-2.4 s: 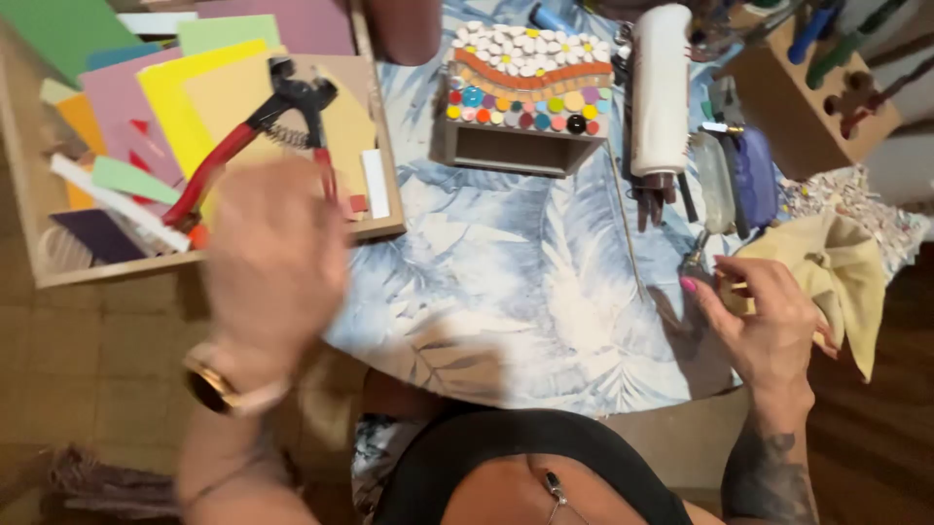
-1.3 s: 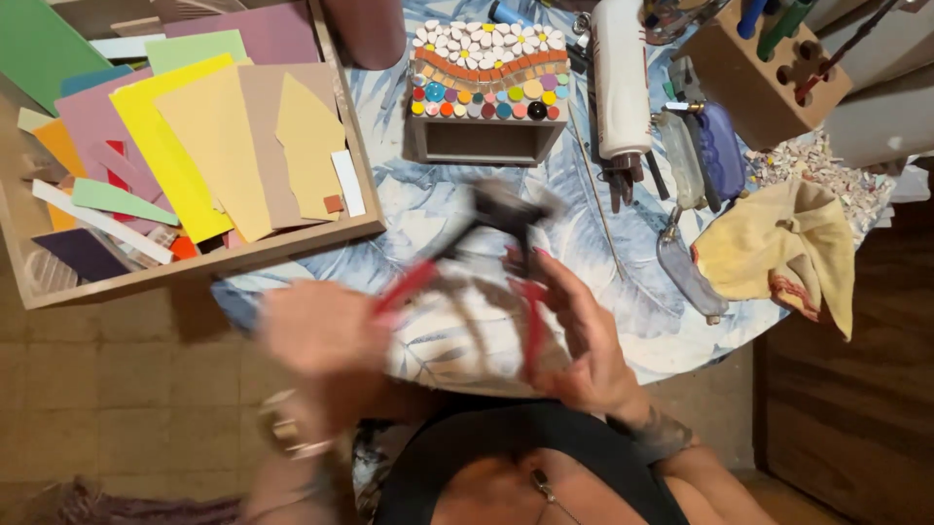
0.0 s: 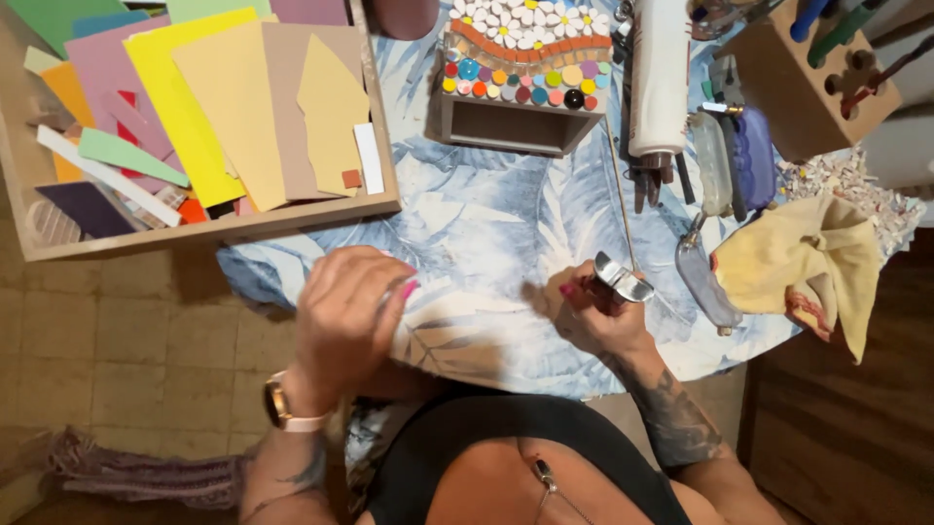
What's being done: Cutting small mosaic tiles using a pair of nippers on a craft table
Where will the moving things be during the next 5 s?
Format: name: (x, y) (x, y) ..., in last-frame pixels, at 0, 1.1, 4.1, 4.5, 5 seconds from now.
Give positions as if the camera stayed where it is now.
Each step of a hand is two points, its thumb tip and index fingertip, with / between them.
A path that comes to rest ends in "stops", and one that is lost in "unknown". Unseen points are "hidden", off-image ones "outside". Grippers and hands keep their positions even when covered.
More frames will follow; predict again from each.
red-handled tile nippers: (616, 283) (590, 202) (611, 264) (613, 257) (605, 255)
left hand: (413, 284)/(411, 275) (483, 332)/(458, 258) outside outside unknown
right hand: (549, 289)/(557, 294) (529, 253)/(535, 213) (550, 287)/(552, 271) (549, 282)/(550, 266) (541, 286)/(546, 271)

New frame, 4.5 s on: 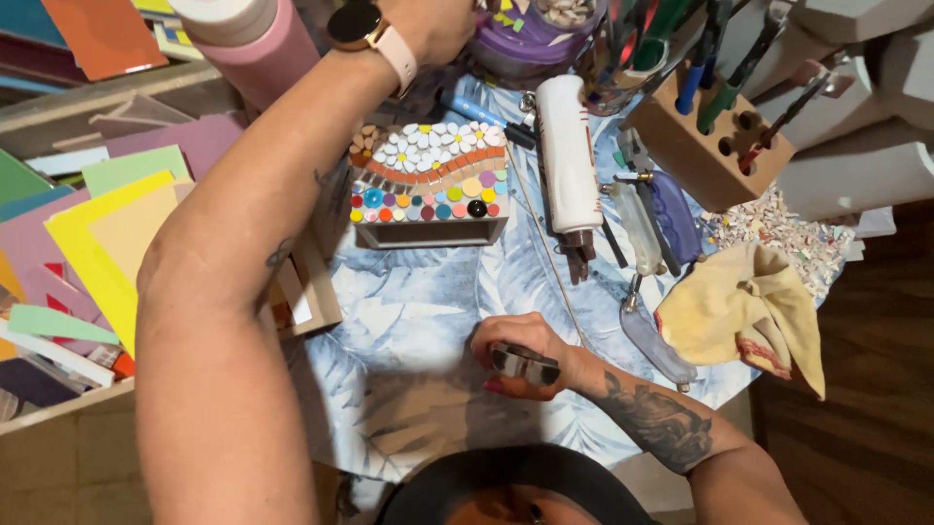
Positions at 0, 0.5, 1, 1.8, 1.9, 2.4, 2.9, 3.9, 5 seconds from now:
red-handled tile nippers: (521, 365) (517, 367) (519, 367) (515, 365) (515, 362) (517, 359) (518, 360) (526, 337) (521, 349)
right hand: (479, 382)/(479, 363) (473, 387)/(477, 368) (477, 383)/(473, 360) (475, 382)/(470, 358) (475, 381)/(467, 358) stops

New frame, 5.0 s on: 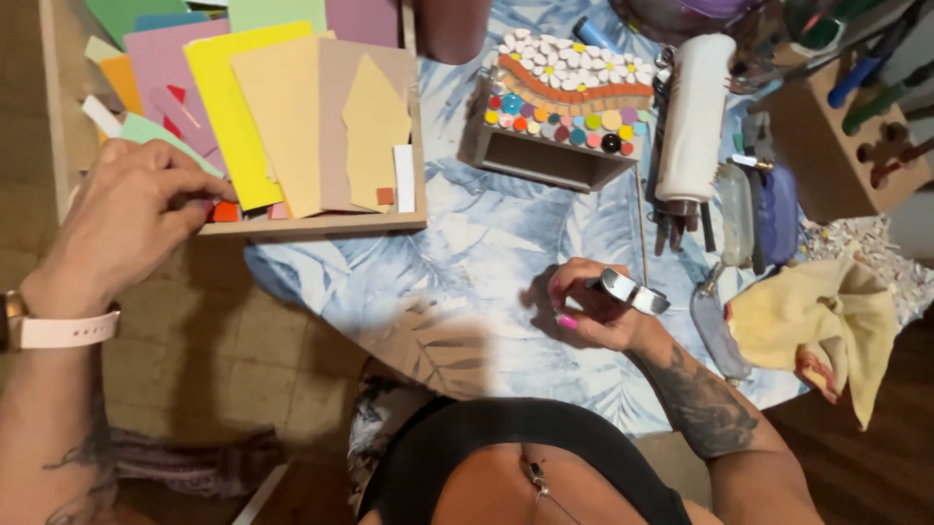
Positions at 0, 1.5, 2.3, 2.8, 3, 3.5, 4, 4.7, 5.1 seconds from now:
red-handled tile nippers: (622, 293) (623, 290) (620, 283) (678, 248) (654, 261) (639, 288) (608, 266) (598, 274) (594, 278)
long orange tile strip: (225, 211) (215, 212) (366, 172) (532, 262) (549, 283) (545, 300) (523, 296) stops
left hand: (203, 204)/(233, 191) (206, 212)/(229, 203) (282, 147)/(278, 133) (473, 244)/(477, 241) (499, 264)/(506, 257) (542, 324)/(558, 329) (517, 311)/(531, 311) stops
right hand: (560, 317)/(555, 292) (566, 319)/(558, 291) (564, 321)/(558, 298) (598, 300)/(604, 275) (565, 325)/(582, 297) (603, 334)/(601, 330) (633, 295)/(624, 257) (638, 302)/(621, 259) (633, 303)/(617, 262)

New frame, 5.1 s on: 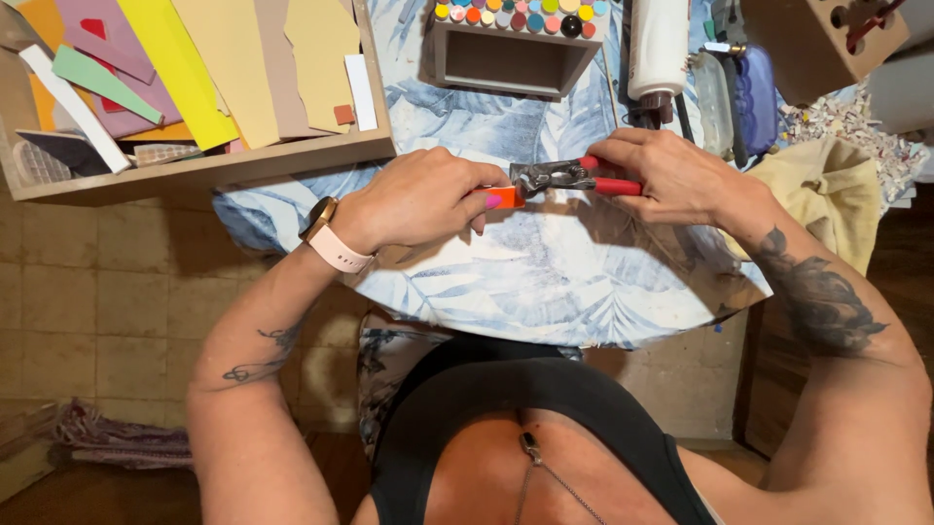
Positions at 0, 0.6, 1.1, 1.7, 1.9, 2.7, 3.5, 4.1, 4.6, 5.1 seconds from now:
red-handled tile nippers: (569, 178) (565, 180) (562, 176) (641, 195) (668, 200) (680, 191) (602, 148) (585, 159) (581, 161) (578, 162)
long orange tile strip: (496, 197) (498, 198) (489, 189) (122, 29) (137, 99) stops
small orange tile piece: hidden hidden hidden (540, 138) (540, 138) hidden (536, 135) (535, 152) stops
left hand: (489, 201)/(509, 201) (491, 201)/(512, 197) (480, 194)/(492, 189) outside (298, 68)/(240, 33) (546, 132)/(550, 112) (527, 124)/(531, 113) (528, 138)/(529, 128) (538, 144)/(536, 135) (536, 144)/(536, 137)
right hand: (611, 197)/(591, 158) (612, 200)/(596, 167) (603, 181)/(611, 161) (663, 221)/(664, 201) (669, 218)/(666, 205) (637, 203)/(620, 192) (625, 176)/(618, 144) (613, 187)/(608, 153) (614, 189)/(607, 146) (613, 200)/(604, 147)

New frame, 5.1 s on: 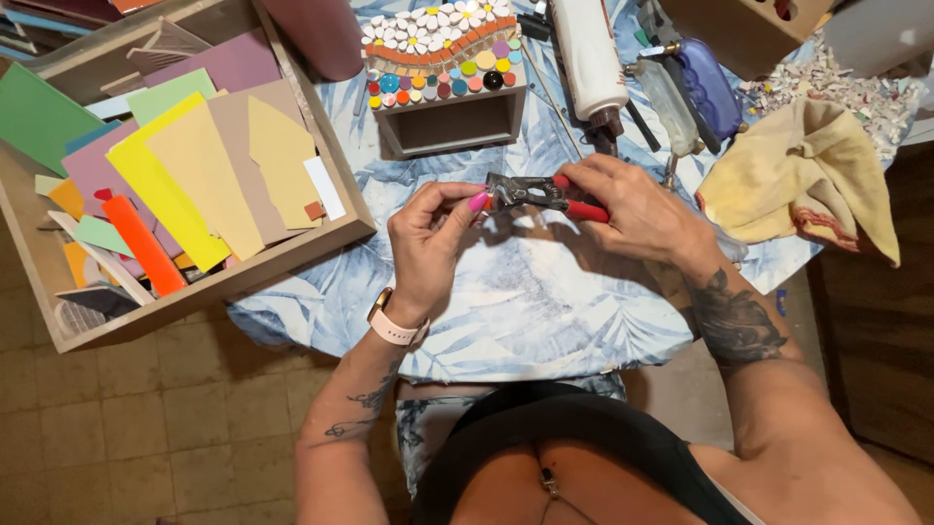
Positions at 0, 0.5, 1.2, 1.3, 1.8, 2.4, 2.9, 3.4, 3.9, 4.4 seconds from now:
red-handled tile nippers: (540, 195) (540, 195) (537, 203) (533, 204) (524, 203) (561, 177) (580, 191) (608, 194) (570, 223) (566, 226)
small orange tile piece: (487, 201) (487, 202) (483, 205) (481, 205) (487, 202) hidden hidden hidden (540, 234) hidden
small orange tile sliver: hidden hidden hidden hidden (465, 222) (335, 210) (198, 197) stops
left hand: (481, 195)/(480, 188) (481, 194)/(483, 190) (453, 187)/(483, 166) (458, 192)/(489, 169) (457, 194)/(485, 170) (288, 168)/(286, 110) (328, 152)/(320, 105) (540, 214)/(544, 144) (533, 227)/(553, 164) (540, 238)/(534, 257)
right hand: (584, 222)/(560, 175) (580, 220)/(557, 174) (564, 220)/(563, 178) (560, 215)/(562, 178) (555, 209)/(559, 186) (601, 193)/(588, 158) (594, 205)/(586, 175) (544, 219)/(579, 216) (545, 235)/(562, 204) (541, 234)/(558, 210)

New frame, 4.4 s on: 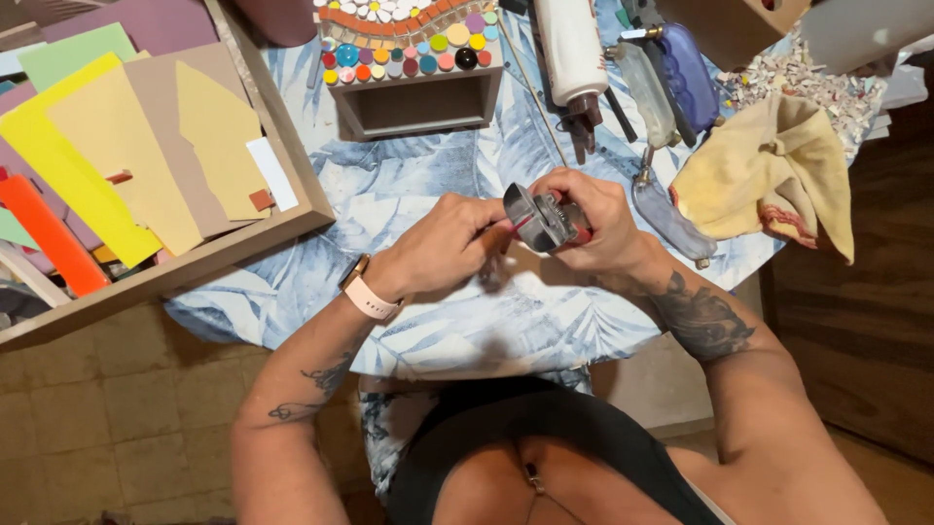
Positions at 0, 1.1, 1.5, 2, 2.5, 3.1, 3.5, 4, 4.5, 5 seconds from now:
red-handled tile nippers: (543, 220) (523, 193) (522, 192) (524, 190) (525, 195) (522, 203) (523, 205) (526, 199) stops
left hand: (515, 232)/(509, 252) (461, 175)/(457, 196) (467, 180)/(457, 199) (461, 175)/(462, 196) (460, 185)/(459, 208) (456, 197)/(465, 201) (463, 200)/(466, 206) (463, 187)/(462, 205) (457, 184)/(460, 203) (453, 185)/(458, 207)
right hand: (516, 228)/(535, 203) (551, 219)/(534, 173) (552, 221)/(534, 175) (551, 219)/(534, 175) (551, 216)/(541, 193) (546, 228)/(526, 181) (550, 229)/(528, 187) (545, 223)/(529, 178) stops

